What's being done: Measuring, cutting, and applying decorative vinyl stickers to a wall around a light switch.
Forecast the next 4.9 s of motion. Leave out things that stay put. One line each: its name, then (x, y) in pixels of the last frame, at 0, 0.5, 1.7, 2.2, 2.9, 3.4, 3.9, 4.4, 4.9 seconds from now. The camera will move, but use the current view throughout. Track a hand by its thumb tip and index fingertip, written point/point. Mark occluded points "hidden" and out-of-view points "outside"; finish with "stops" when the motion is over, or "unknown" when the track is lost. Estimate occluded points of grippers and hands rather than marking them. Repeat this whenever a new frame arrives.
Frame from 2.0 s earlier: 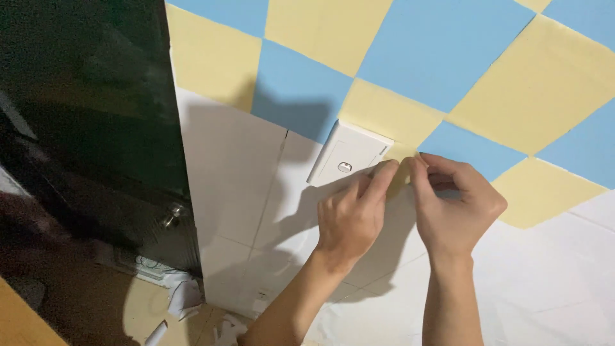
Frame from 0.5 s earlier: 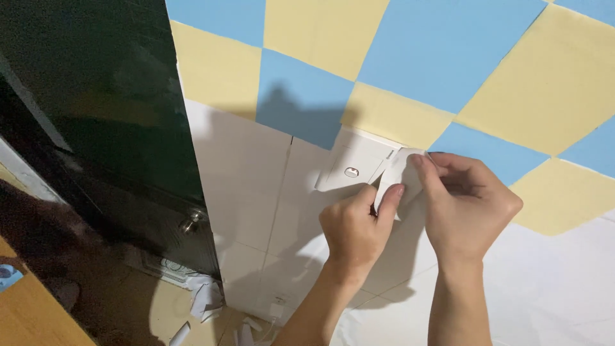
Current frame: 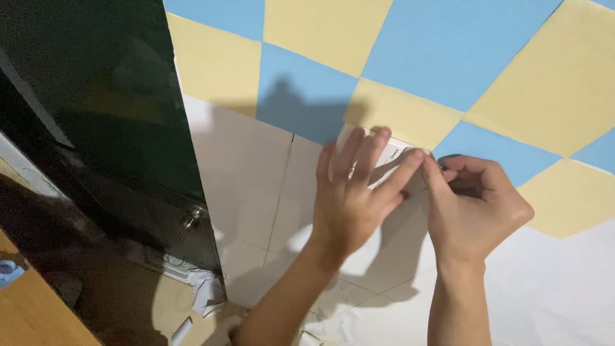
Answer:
small yellow vinyl piece with white backing: (413, 173) (411, 176) (411, 177) (410, 176) (410, 172) (412, 178) (409, 176) (413, 170) (416, 217)
left hand: (400, 176)/(415, 151) (395, 200)/(412, 149) (372, 180)/(411, 148) (385, 151)/(409, 145) (375, 148)/(408, 141) (397, 150)/(422, 144) (358, 154)/(412, 142) (386, 142)/(413, 139) (402, 230)/(416, 195)
right hand: (431, 149)/(446, 164) (425, 146)/(436, 160) (443, 154)/(445, 167) (441, 154)/(445, 170) (440, 155)/(452, 160) (441, 150)/(449, 161) (441, 147)/(455, 159) (438, 154)/(439, 157) (434, 209)/(431, 219)

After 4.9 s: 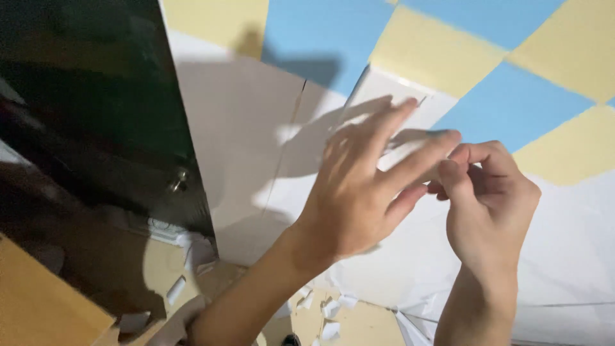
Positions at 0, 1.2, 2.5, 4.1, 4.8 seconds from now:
small yellow vinyl piece with white backing: (432, 165) outside outside outside outside
left hand: (419, 179)/(447, 140) outside outside outside unknown
right hand: (452, 156)/(449, 167) outside outside outside outside

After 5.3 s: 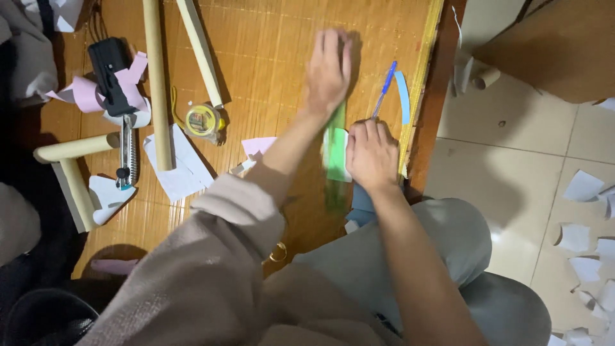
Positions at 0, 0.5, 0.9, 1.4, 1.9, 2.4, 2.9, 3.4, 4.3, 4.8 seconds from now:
small yellow vinyl piece with white backing: (337, 155) (339, 161) (345, 156) (350, 155) (351, 153) stops
green plastic ruler: (336, 133) (334, 143) (337, 148) (340, 147) stops
blue ballpoint pen: (384, 89) (384, 89) (384, 89) (384, 89) (384, 89) (384, 89) (384, 89) (384, 89) (391, 103) (386, 127)
left hand: (346, 40)/(347, 36) (335, 116)/(343, 90) (336, 143)/(342, 116) (341, 143)/(344, 116) (341, 144)/(343, 116) (342, 145)/(346, 117) stops
right hand: (354, 138)/(355, 137) (353, 134)/(355, 133) (353, 131)/(356, 133) (357, 132)/(360, 125) (357, 163)/(359, 130) (357, 170)/(360, 132) (358, 171)/(360, 131) (368, 140)/(373, 130) (390, 130)/(397, 134) (374, 123)/(379, 121)

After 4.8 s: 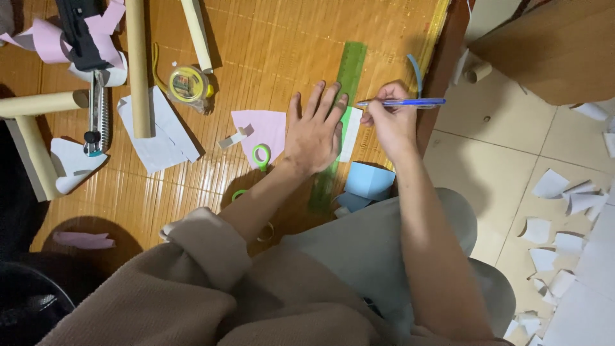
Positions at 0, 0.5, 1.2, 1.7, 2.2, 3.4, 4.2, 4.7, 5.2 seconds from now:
blue ballpoint pen: (401, 103) (397, 111) (377, 118) (379, 123) (384, 127) (397, 138) (352, 152) stops
right hand: (372, 104)/(378, 102) (371, 107)/(378, 101) (361, 117)/(361, 109) (360, 116)/(365, 114) (360, 115)/(367, 117) (384, 103)/(375, 101) (350, 150)/(360, 113) (342, 162)/(360, 111) (343, 167)/(361, 112)

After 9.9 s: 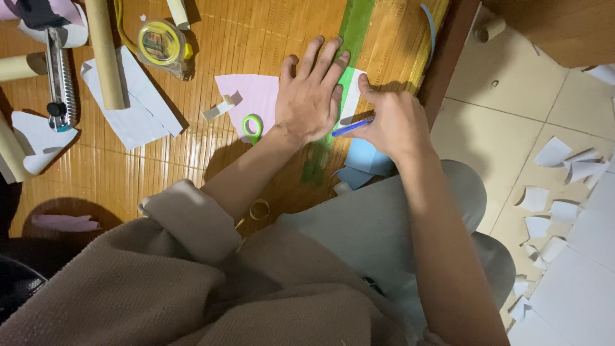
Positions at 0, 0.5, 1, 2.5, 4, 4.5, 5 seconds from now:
small yellow vinyl piece with white backing: (350, 96) (350, 96) (350, 97) (349, 98) (350, 99) (335, 105) (334, 105)
green plastic ruler: (338, 86) (338, 85) (338, 85) (337, 87) (337, 89) (312, 90) (304, 97)
blue ballpoint pen: (357, 125) (357, 125) (357, 125) (403, 85) (404, 73) (370, 65) (370, 65)
green-handled scissors: (253, 135) (253, 135) (253, 135) (253, 135) (253, 135) (250, 157) (247, 179)
left hand: (339, 87)/(345, 53) (340, 87)/(346, 53) (340, 87)/(346, 53) (339, 86)/(346, 53) (339, 84)/(346, 52) (313, 81)/(340, 59) (237, 183)/(251, 140)
right hand: (336, 140)/(361, 75) (337, 137)/(362, 75) (335, 138)/(362, 75) (371, 71)/(378, 70) (393, 89)/(407, 73) (340, 126)/(348, 94) (347, 126)/(350, 106)

